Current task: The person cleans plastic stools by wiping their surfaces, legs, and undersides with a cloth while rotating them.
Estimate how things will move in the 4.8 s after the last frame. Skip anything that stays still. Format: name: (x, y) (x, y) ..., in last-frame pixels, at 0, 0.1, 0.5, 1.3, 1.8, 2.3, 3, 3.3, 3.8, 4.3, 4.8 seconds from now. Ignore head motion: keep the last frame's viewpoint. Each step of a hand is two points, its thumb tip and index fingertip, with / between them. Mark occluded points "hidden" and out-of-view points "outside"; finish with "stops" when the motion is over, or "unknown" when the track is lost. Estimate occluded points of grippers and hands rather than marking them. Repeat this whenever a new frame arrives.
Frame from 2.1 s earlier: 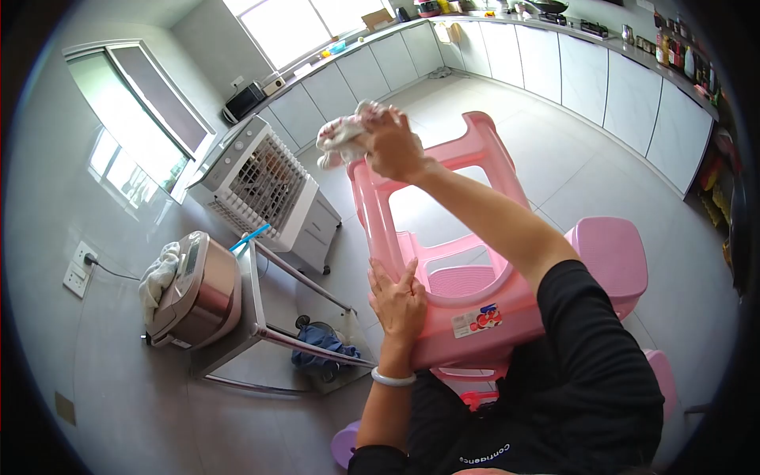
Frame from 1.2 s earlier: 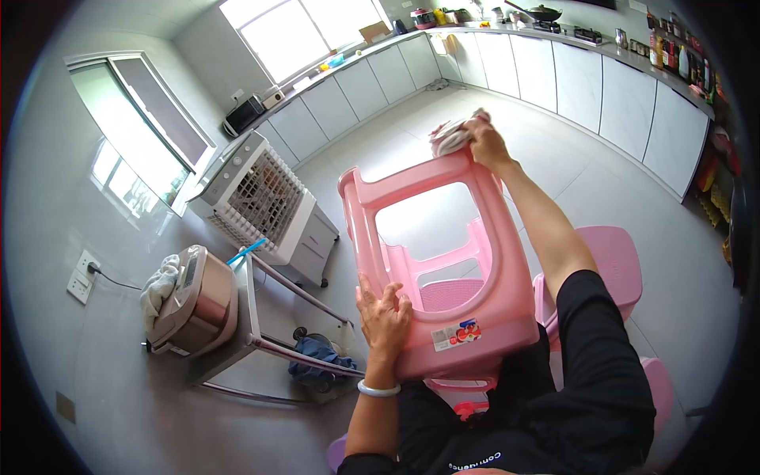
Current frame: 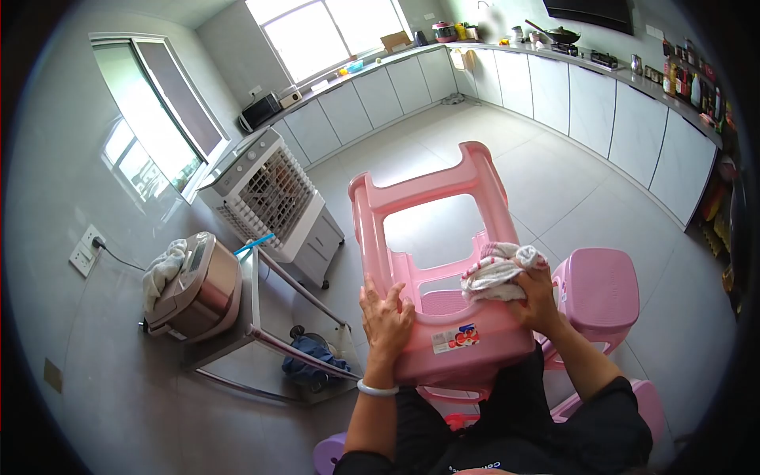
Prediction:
white and pink cloth: (499, 271) (495, 254) (473, 206) (479, 316) (394, 332) (386, 337) (485, 265) (493, 220) (427, 187) (363, 216) (385, 187)
left hand: (405, 302)/(400, 286) (405, 301)/(400, 285) (403, 301)/(398, 286) (405, 301)/(399, 281) (369, 295)/(368, 284) (376, 298)/(383, 287) (407, 302)/(390, 283) (441, 316)/(424, 297) stops
right hand: (511, 298)/(505, 273) (508, 274)/(501, 251) (490, 215)/(484, 196) (483, 366)/(481, 343) (409, 382)/(389, 371) (406, 386)/(388, 384) (523, 276)/(518, 259) (509, 228)/(501, 213) (421, 181)/(433, 160) (352, 249)/(344, 244) (373, 179)/(374, 170)

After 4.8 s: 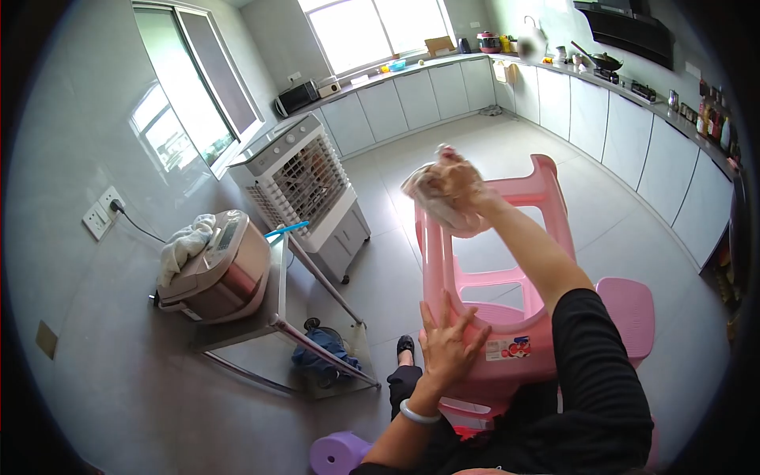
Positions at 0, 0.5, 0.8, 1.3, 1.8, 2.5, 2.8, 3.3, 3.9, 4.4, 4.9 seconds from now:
salmon pink plastic stool: (498, 281) (501, 283) (497, 282) (500, 280) (501, 282) (498, 274) (489, 272) (509, 265) (474, 294) (472, 291) (460, 293)
white and pink cloth: (441, 190) (541, 163) (533, 186) (562, 308) (561, 315) (594, 306) (537, 385) (584, 361) (575, 334) (567, 276) (393, 267)
left hand: (487, 332)/(473, 310) (486, 331)/(472, 310) (485, 331)/(471, 311) (487, 331)/(472, 310) (487, 330)/(472, 308) (536, 329)/(518, 315) (522, 333)/(505, 323) (466, 331)/(459, 327) (398, 355)/(416, 342) (424, 349)/(399, 320) (420, 338)/(389, 320)
right hand: (430, 180)/(431, 171) (556, 156)/(560, 154) (553, 188)/(553, 177) (562, 356)/(568, 340) (560, 363)/(568, 348) (564, 341)/(567, 333) (547, 353)/(538, 345) (592, 345)/(579, 330) (570, 348)/(571, 328) (554, 309)/(558, 280) (390, 305)/(389, 296)

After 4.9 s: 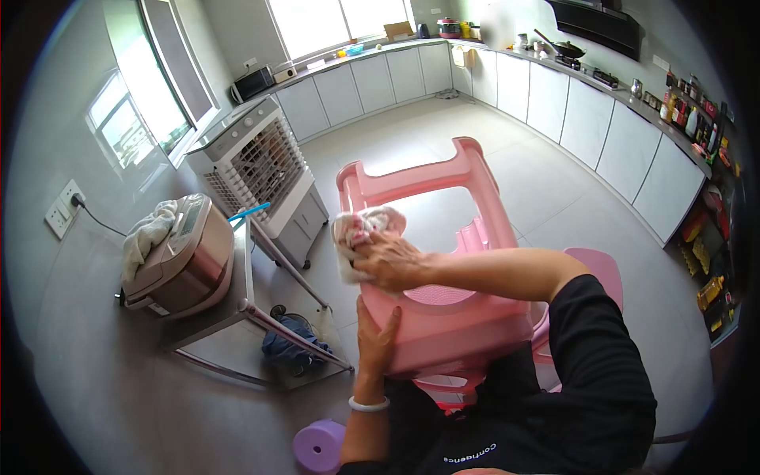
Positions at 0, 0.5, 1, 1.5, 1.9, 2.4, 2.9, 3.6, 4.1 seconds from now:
white and pink cloth: (363, 237) (358, 178) (500, 122) (492, 161) (493, 289) (382, 226) (448, 321) (501, 220) (486, 162)
left hand: (396, 308)/(362, 294) (398, 310)/(368, 296) (397, 309)/(368, 292) (393, 307)/(366, 291) (383, 305)/(367, 292) (371, 306)/(376, 290) (366, 308)/(375, 291) (426, 298)/(403, 277) (434, 296)/(417, 293)
right hand: (363, 277)/(361, 268) (346, 190)/(347, 179) (492, 132)/(495, 123) (488, 203)/(483, 181) (494, 361)/(483, 343) (371, 276)/(366, 259) (474, 374)/(457, 368) (513, 250)/(506, 232) (498, 143)/(490, 132)

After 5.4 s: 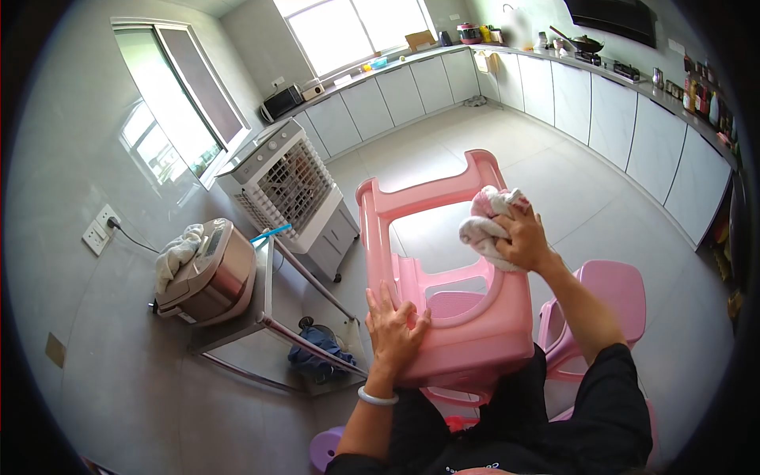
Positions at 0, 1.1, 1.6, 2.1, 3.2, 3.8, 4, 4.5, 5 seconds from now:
white and pink cloth: (493, 224) (504, 268) (504, 268) (505, 268) (439, 356) (544, 317) (541, 315) (541, 326) (527, 366)
right hand: (499, 240)/(494, 221) (510, 296)/(506, 276) (510, 295)/(506, 277) (510, 294)/(506, 277) (443, 395)/(423, 383) (544, 306)/(542, 289) (545, 304)/(541, 287) (533, 319)/(527, 304) (532, 348)/(521, 341)

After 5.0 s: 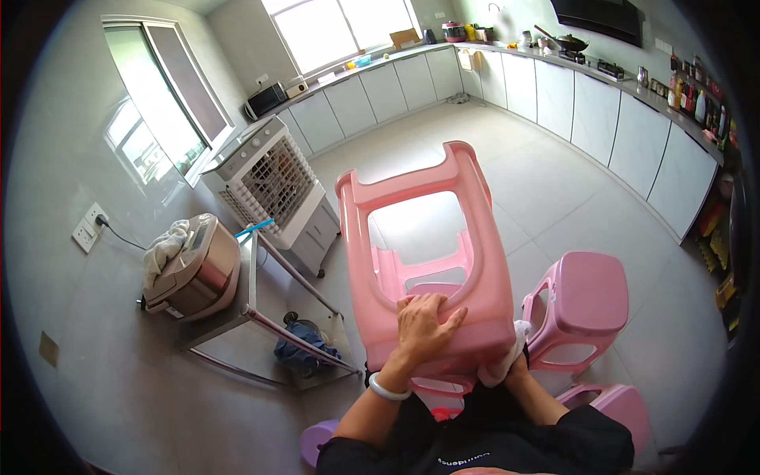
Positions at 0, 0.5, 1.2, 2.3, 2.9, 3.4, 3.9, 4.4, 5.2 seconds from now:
salmon pink plastic stool: (424, 264) (454, 257) (426, 274) (414, 270) (420, 270) (422, 265) (422, 267) (423, 268) (424, 261)
white and pink cloth: (508, 354) (533, 368) (539, 309) (344, 212) (472, 165) (469, 233) (408, 322) (418, 341) (487, 274)
left hand: (463, 311)/(444, 300) (375, 308)/(391, 314) (353, 305)/(362, 294) (368, 308)/(356, 288) (365, 309)/(360, 290) (366, 309)/(361, 290) (359, 308)/(363, 294) (359, 303)/(361, 288) (448, 325)/(438, 310)
right hand: (513, 336)/(501, 329) (530, 311)/(519, 301) (541, 294)/(534, 283) (333, 215)/(336, 211) (480, 162)/(475, 149) (475, 259)/(473, 236) (420, 357)/(400, 342) (439, 381)/(422, 376) (498, 297)/(493, 268)

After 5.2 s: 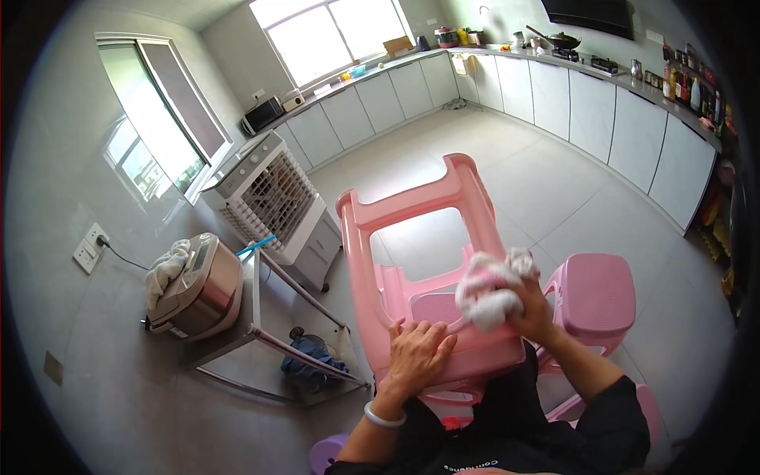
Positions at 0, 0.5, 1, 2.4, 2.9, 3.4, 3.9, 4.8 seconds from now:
white and pink cloth: (493, 286) (488, 185) (469, 273) (448, 195) (432, 190) (441, 190) stops
left hand: (455, 339)/(444, 324) (456, 348)/(440, 328) (459, 347)/(443, 326) (459, 343)/(442, 323) (460, 341)/(443, 320) (531, 345)/(534, 335) (523, 391)/(550, 412) (514, 377)/(551, 411)
right hand: (504, 309)/(498, 280) (484, 200)/(483, 188) (487, 255)/(477, 249) (446, 203)/(439, 179) (426, 213)/(419, 180) (427, 205)/(425, 186) (432, 209)/(428, 188) (432, 210)/(429, 190)

